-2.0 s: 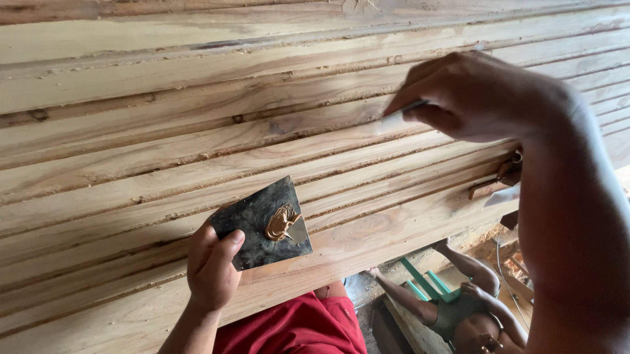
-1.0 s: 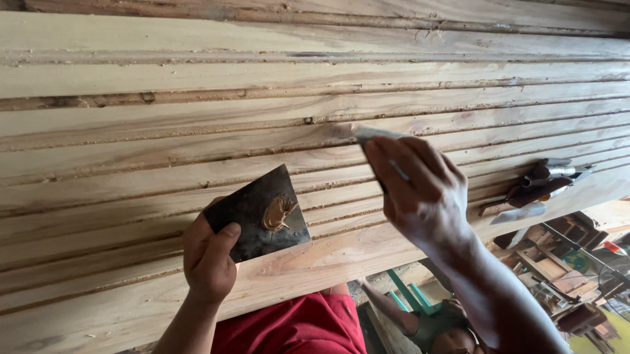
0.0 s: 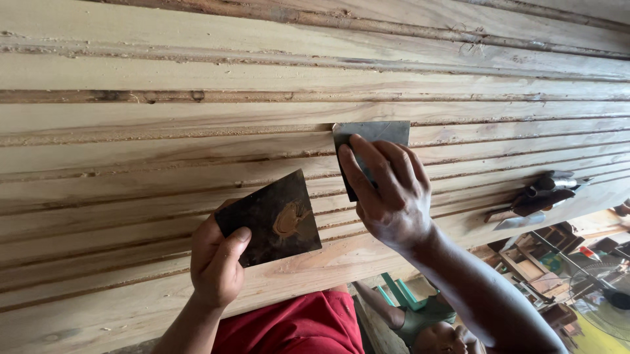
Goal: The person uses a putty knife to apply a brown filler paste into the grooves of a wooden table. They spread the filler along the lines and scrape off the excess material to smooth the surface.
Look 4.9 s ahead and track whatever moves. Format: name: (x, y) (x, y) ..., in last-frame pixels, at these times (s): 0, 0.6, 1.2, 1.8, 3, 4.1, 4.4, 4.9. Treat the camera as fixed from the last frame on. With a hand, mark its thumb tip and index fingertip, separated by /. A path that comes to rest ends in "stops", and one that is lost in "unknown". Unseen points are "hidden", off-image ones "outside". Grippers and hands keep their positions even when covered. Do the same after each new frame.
dark metal plate with brown filler: (271, 218) (273, 212) (275, 181) (246, 174) (237, 174) (231, 172) (232, 173) (241, 173)
small flat metal putty scraper: (373, 157) (382, 124) (383, 201) (390, 173) (371, 151) (384, 151) (381, 153) (393, 147)
left hand: (242, 234)/(256, 213) (241, 229)/(252, 204) (243, 195)/(257, 179) (218, 192)/(228, 176) (208, 191)/(214, 188) (206, 195)/(213, 176) (203, 196)/(213, 178) (214, 191)/(222, 180)
right hand: (357, 165)/(344, 144) (381, 131)/(359, 125) (396, 203)/(376, 190) (400, 172)/(365, 168) (387, 142)/(368, 144) (390, 159)/(363, 136) (384, 161)/(358, 138) (388, 144)/(368, 147)

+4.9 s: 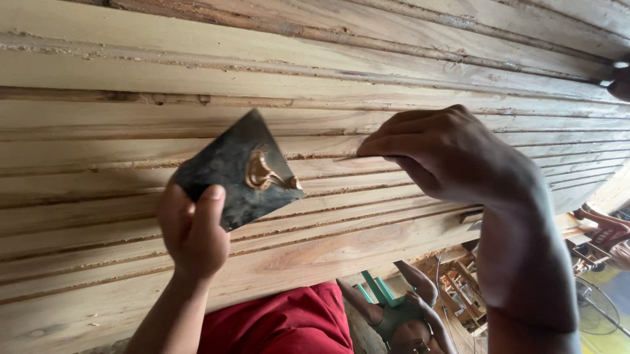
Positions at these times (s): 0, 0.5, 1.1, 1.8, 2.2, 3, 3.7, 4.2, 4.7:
dark metal plate with brown filler: (239, 173) (272, 163) (229, 155) (227, 157) (266, 169) (223, 175) (277, 152) (298, 166) (317, 184)
small flat metal putty scraper: (384, 154) (360, 213) (370, 154) (355, 138) (385, 148) (360, 151) (409, 181) (399, 187) (388, 203)
left hand: (213, 190)/(220, 179) (244, 176)/(254, 164) (205, 179)/(211, 168) (203, 180)/(210, 170) (243, 185)/(249, 166) (195, 195)/(201, 170) (251, 169)/(256, 162) (275, 176)/(280, 175) (300, 182)/(304, 181)
right hand: (379, 151)/(361, 153) (360, 229)/(336, 220) (377, 158)/(354, 139) (376, 133)/(351, 137) (388, 158)/(377, 135) (377, 155)/(347, 140) (433, 190)/(409, 177) (427, 199)/(398, 187) (384, 232)/(369, 214)

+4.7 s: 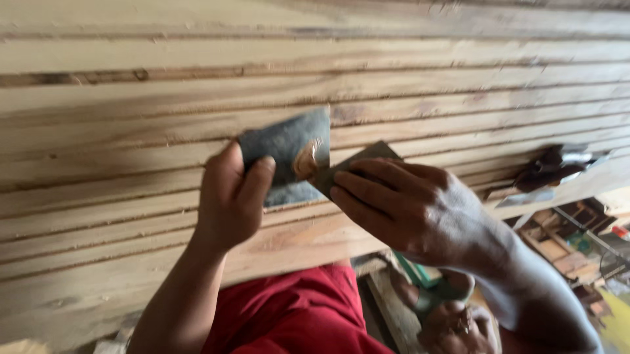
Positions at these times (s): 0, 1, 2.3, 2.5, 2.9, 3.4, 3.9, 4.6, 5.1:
dark metal plate with brown filler: (287, 158) (119, 200) (114, 233) (114, 235) (114, 233) (148, 233) (80, 222) (98, 223) (100, 225)
small flat metal putty scraper: (358, 175) (394, 195) (240, 205) (245, 207) (263, 194) (226, 266) (221, 270) (221, 230) (231, 229)
left hand: (267, 157)/(274, 156) (89, 227)/(89, 202) (84, 258)/(95, 242) (84, 258)/(96, 245) (84, 258)/(95, 242) (120, 248)/(126, 231) (57, 246)/(56, 242) (77, 245)/(82, 222) (79, 247)/(83, 226)
right hand: (356, 208)/(335, 188) (401, 190)/(392, 174) (246, 214)/(220, 201) (246, 207)/(218, 201) (269, 192)/(251, 195) (233, 274)/(208, 260) (235, 273)/(200, 266) (233, 233)/(201, 221) (235, 245)/(207, 221)

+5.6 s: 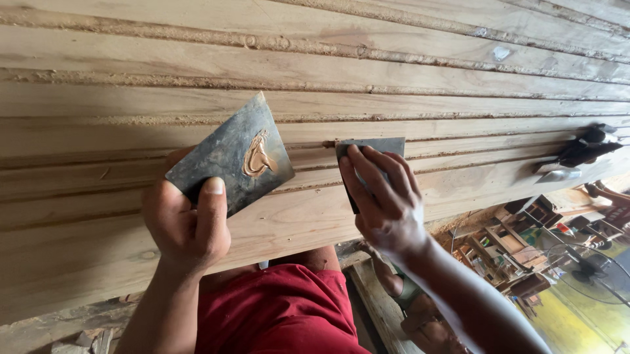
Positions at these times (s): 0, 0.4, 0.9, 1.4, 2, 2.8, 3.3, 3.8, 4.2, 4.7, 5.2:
dark metal plate with brown filler: (232, 158) (232, 159) (254, 157) (257, 161) (251, 163) (306, 172) (243, 144) (243, 147) stops
small flat metal putty scraper: (372, 168) (362, 154) (374, 164) (367, 167) (359, 145) (393, 186) (381, 166) (372, 167) (385, 149) (355, 169) (348, 165)
left hand: (211, 182)/(210, 162) (212, 183)/(214, 161) (230, 176)/(231, 157) (239, 182)/(239, 165) (230, 181)/(235, 179) (284, 175)/(290, 169) (223, 164)/(227, 158) (224, 168)/(223, 148) (226, 171)/(227, 153) stops
right hand: (361, 173)/(341, 155) (376, 156)/(344, 153) (392, 173)/(364, 159) (354, 173)/(341, 152) (376, 156)/(353, 149) (411, 205)/(380, 197) (400, 176)/(372, 155) (377, 176)/(353, 160) (416, 148)/(385, 147) (353, 181)/(335, 157) (369, 175)/(333, 159)

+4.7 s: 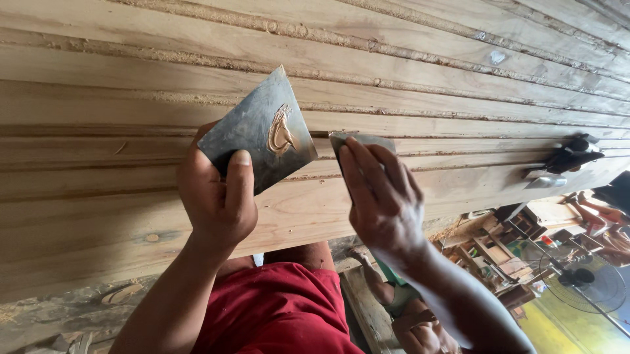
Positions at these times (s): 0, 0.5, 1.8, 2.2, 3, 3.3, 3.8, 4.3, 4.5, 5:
dark metal plate with brown filler: (259, 134) (259, 134) (317, 185) (288, 145) (187, 82) (191, 83) (197, 86) stops
small flat metal putty scraper: (363, 159) (356, 156) (363, 205) (411, 189) (392, 165) (373, 154) (356, 139) (403, 85) (401, 93) (400, 109)
left hand: (239, 153)/(241, 135) (238, 153)/(243, 136) (302, 180)/(306, 177) (264, 149)/(275, 136) (162, 115)/(157, 104) (171, 127)/(160, 105) (179, 126)/(172, 102) (182, 127)/(178, 110) (181, 125)/(171, 100) (180, 126)/(161, 96)
right hand: (360, 171)/(345, 146) (375, 166)/(341, 149) (369, 238)/(344, 218) (410, 203)/(402, 190) (422, 178)/(390, 160) (397, 165)/(363, 143) (379, 145)/(346, 135) (428, 91)/(403, 82) (428, 102)/(399, 85) (399, 117)/(376, 90)

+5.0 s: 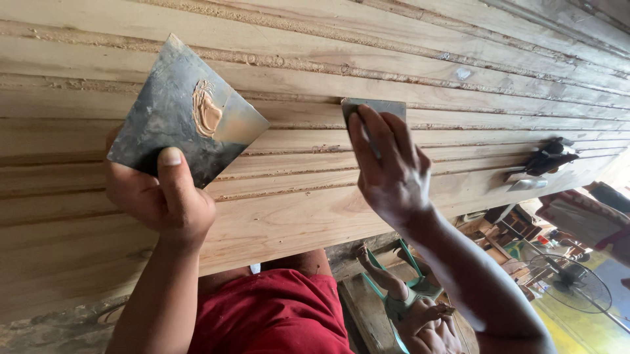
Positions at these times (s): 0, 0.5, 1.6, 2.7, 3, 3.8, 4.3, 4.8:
dark metal plate with brown filler: (185, 115) (184, 120) (186, 121) (308, 128) (312, 148) (191, 12) stops
small flat metal putty scraper: (375, 125) (371, 103) (369, 109) (380, 184) (390, 152) (371, 88) (364, 91) (375, 66)
left hand: (170, 151)/(153, 124) (171, 160)/(158, 140) (170, 158)/(164, 133) (272, 138)/(286, 121) (289, 149)/(297, 141) (170, 38)/(156, 3) (168, 42)/(160, 15) (163, 47)/(160, 29)
right hand: (375, 132)/(352, 109) (390, 100)/(365, 95) (395, 118)/(361, 103) (397, 180)/(375, 162) (425, 173)/(384, 160) (395, 101)/(362, 79) (386, 108)/(357, 89) (394, 64)/(362, 60)

